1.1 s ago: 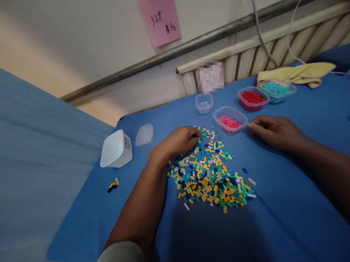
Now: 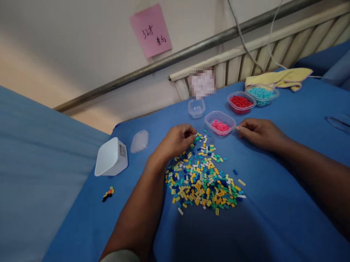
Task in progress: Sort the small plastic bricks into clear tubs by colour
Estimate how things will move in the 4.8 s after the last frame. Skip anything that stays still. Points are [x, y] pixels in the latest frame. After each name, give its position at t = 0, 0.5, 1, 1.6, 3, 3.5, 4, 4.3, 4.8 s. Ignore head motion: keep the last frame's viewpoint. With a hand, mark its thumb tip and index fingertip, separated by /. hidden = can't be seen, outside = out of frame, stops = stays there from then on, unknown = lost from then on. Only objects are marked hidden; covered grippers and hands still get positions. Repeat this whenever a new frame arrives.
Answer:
left hand: [195, 138]/[195, 137] [211, 117]/[213, 114] [192, 139]/[197, 139] [194, 141]/[195, 142] [199, 135]/[199, 134] [205, 122]/[208, 119] [211, 146]/[210, 135] [214, 145]/[215, 137] [190, 159]/[196, 149]
right hand: [235, 129]/[240, 136] [235, 127]/[240, 135] [235, 128]/[240, 135] [236, 129]/[240, 136] [235, 128]/[240, 135] [236, 126]/[239, 133] [236, 127]/[234, 123] [228, 134]/[222, 128] [229, 134]/[225, 132]

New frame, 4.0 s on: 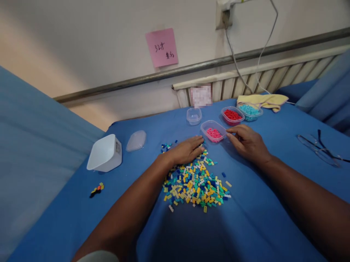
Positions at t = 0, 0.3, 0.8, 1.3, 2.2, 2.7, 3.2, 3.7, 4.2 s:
clear tub of pink bricks: [213, 132] [212, 131] [215, 130] [213, 121] stops
empty clear tub: [194, 116] [194, 116] [194, 116] [194, 116] [187, 123] [203, 140] stops
pile of mixed-colour bricks: [194, 179] [195, 180] [194, 180] [189, 180] [186, 182] [193, 180] [192, 182] [190, 187] [183, 178]
left hand: [204, 150]/[204, 141] [207, 150]/[208, 144] [186, 159]/[191, 152] [172, 150]/[178, 145] [162, 143]/[175, 144] [181, 156]/[189, 149] [182, 165]/[184, 153] [151, 145]/[166, 142] [160, 148]/[172, 145]
right hand: [227, 136]/[225, 132] [220, 141]/[215, 136] [221, 141]/[218, 140] [217, 129]/[217, 127] [192, 129]/[189, 125] [217, 153]/[212, 145] [204, 195]/[198, 163] [160, 174]/[166, 155] [196, 208]/[186, 181]

